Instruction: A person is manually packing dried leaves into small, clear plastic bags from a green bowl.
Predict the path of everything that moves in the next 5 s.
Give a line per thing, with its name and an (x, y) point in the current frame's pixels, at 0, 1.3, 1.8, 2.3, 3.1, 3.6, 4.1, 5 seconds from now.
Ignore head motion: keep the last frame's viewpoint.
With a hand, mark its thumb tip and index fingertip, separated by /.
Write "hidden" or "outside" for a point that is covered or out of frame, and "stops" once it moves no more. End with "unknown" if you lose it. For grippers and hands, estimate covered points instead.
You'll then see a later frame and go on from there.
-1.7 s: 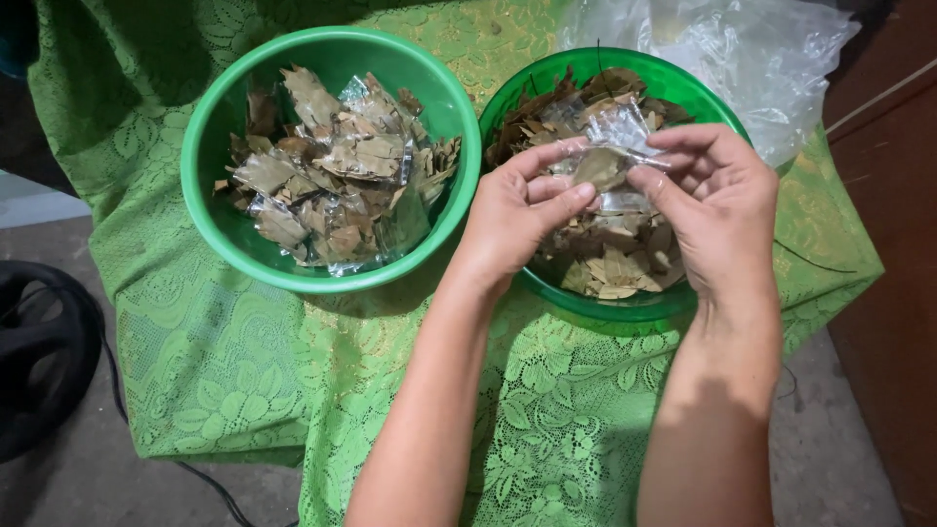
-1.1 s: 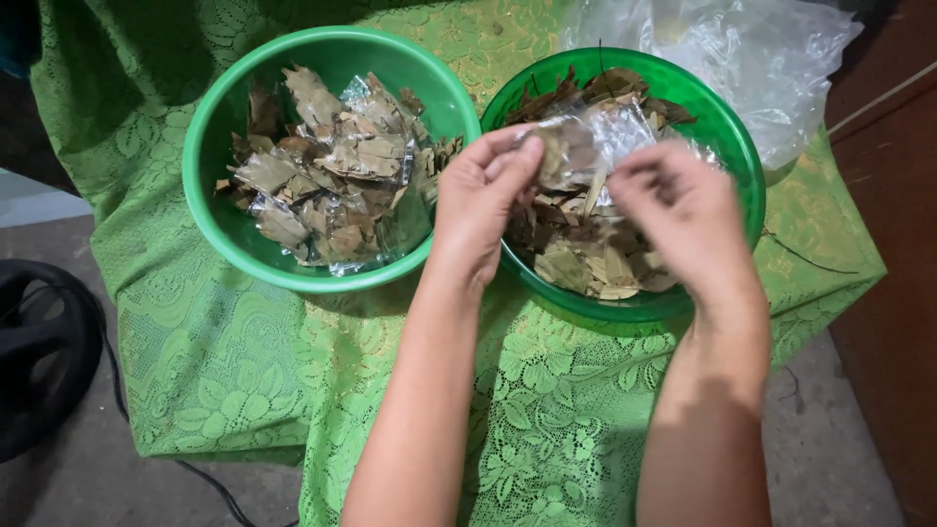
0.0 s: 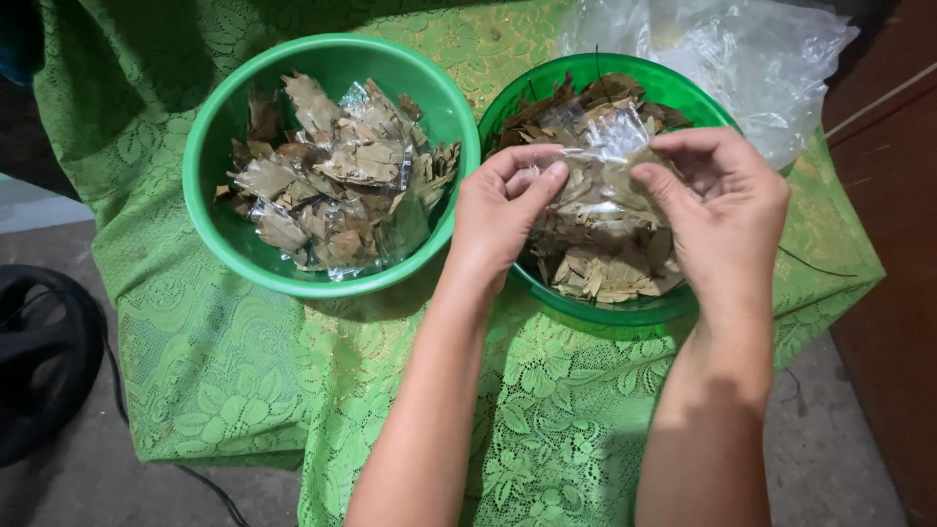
small clear plastic bag: (586, 173) (584, 176) (578, 186) (577, 193) (588, 205) (592, 204) (593, 210) (600, 212)
bunch of dried leaves: (630, 179) (613, 175) (605, 186) (592, 199) (597, 209) (598, 211) (596, 213) hidden
left hand: (564, 171)/(563, 154) (577, 184)/(575, 147) (580, 187)/(580, 149) (582, 198)/(583, 153) (573, 176)/(587, 182) (584, 186)/(601, 182) (578, 185)/(597, 184) (604, 188)/(611, 178)
right hand: (635, 166)/(653, 141) (632, 171)/(674, 132) (625, 187)/(654, 161) (601, 202)/(620, 169) (613, 210)/(609, 171) (608, 207)/(630, 180) (618, 220)/(612, 190) (589, 210)/(605, 177)

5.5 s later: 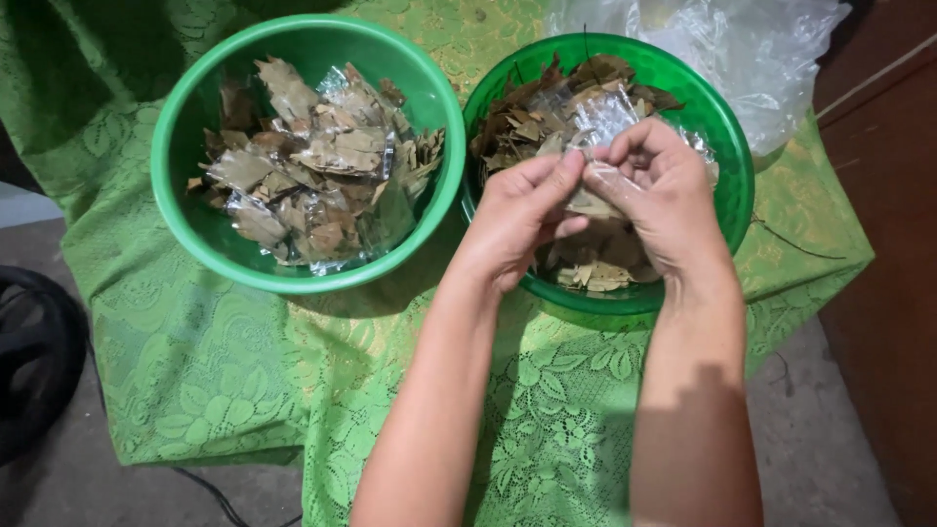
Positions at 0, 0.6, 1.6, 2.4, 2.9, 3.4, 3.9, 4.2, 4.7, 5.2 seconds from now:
small clear plastic bag: (590, 187) (523, 143) (562, 165) (568, 162) (565, 166) (564, 163) (569, 161) (570, 168) (537, 132) (538, 147)
left hand: (584, 152)/(598, 159) (487, 132)/(483, 92) (520, 138)/(536, 121) (514, 140)/(525, 110) (518, 139)/(533, 113) (516, 131)/(524, 99) (548, 140)/(555, 110) (559, 149)/(574, 131) (524, 131)/(522, 104) (530, 139)/(526, 118)
right hand: (578, 168)/(608, 154) (579, 188)/(569, 172) (664, 127)/(677, 112) (607, 146)/(623, 138) (600, 154)/(615, 132) (603, 146)/(631, 120) (596, 160)/(636, 114) (578, 168)/(617, 109) (617, 169)/(615, 149) (648, 149)/(642, 126)

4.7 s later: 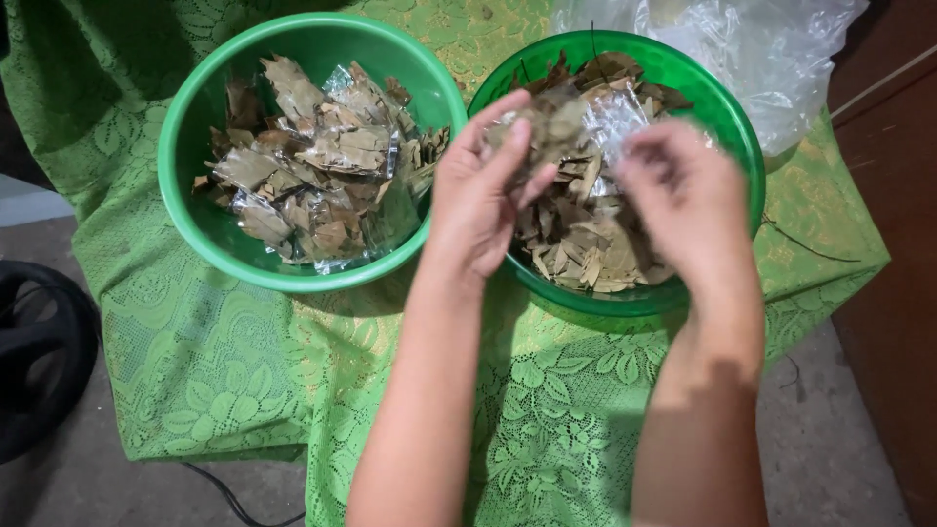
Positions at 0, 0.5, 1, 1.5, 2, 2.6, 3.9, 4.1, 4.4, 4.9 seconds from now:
small clear plastic bag: (542, 132) (543, 147) (556, 161) (561, 167) (562, 176) (562, 177) (535, 152) (548, 162) (556, 169) (547, 161)
bunch of dried leaves: hidden (636, 160) (656, 164) (631, 181) (603, 190) (591, 188) hidden hidden hidden hidden
left hand: (529, 130)/(527, 103) (535, 139)/(531, 117) (549, 146)/(550, 125) (559, 155)/(560, 134) (576, 179)/(576, 148) (575, 173)/(575, 148) (540, 141)/(536, 114) (551, 156)/(550, 133) (559, 156)/(558, 136) (545, 148)/(544, 126)
right hand: (624, 169)/(621, 149) (655, 149)/(649, 126) (675, 141)/(679, 121) (642, 160)/(641, 137) (614, 158)/(618, 147) (604, 179)/(620, 153) (629, 174)/(612, 156) (668, 150)/(652, 131) (625, 163)/(647, 143) (669, 160)/(660, 150)

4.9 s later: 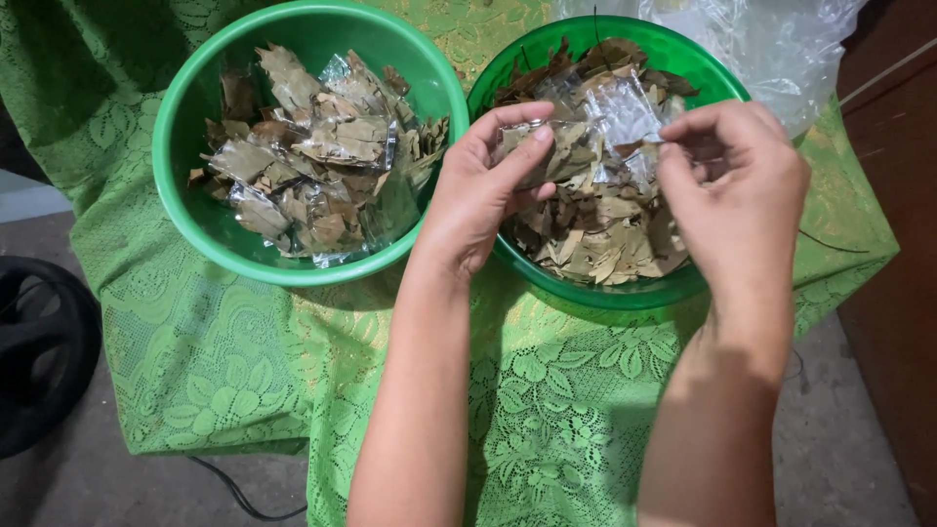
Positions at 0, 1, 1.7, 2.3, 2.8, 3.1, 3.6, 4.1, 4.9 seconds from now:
small clear plastic bag: (549, 151) (564, 161) (575, 186) (594, 183) (586, 142) (588, 133) (341, 48) (307, 22) (307, 73)
left hand: (548, 137)/(546, 114) (567, 149)/(568, 126) (593, 191)/(598, 170) (601, 161)/(602, 141) (583, 127)/(594, 107) (601, 155)/(583, 120) (373, 20)/(381, 21) outside (560, 172)/(588, 130)
right hand: (675, 149)/(666, 138) (631, 148)/(623, 129) (600, 193)/(606, 160) (602, 178)/(621, 138) (610, 129)/(616, 124) (625, 128)/(633, 107) (652, 128)/(653, 113) (679, 131)/(675, 115) (734, 127)/(733, 116)

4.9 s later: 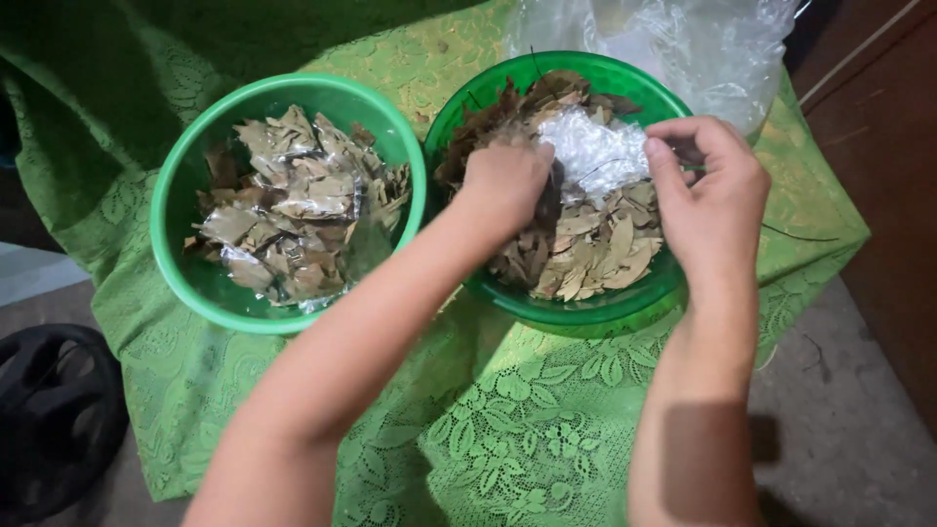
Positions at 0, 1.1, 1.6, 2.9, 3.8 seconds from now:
small clear plastic bag: (574, 143) (567, 135) (569, 160) (524, 161) (527, 174)
left hand: (519, 196)/(541, 154) (535, 84)/(535, 88) (571, 183)/(546, 154) (491, 160)/(487, 148) (499, 167)/(499, 159)
right hand: (654, 144)/(649, 135) (655, 147)/(652, 136) (600, 151)/(602, 145) (592, 167)/(606, 138) (594, 158)/(604, 138)

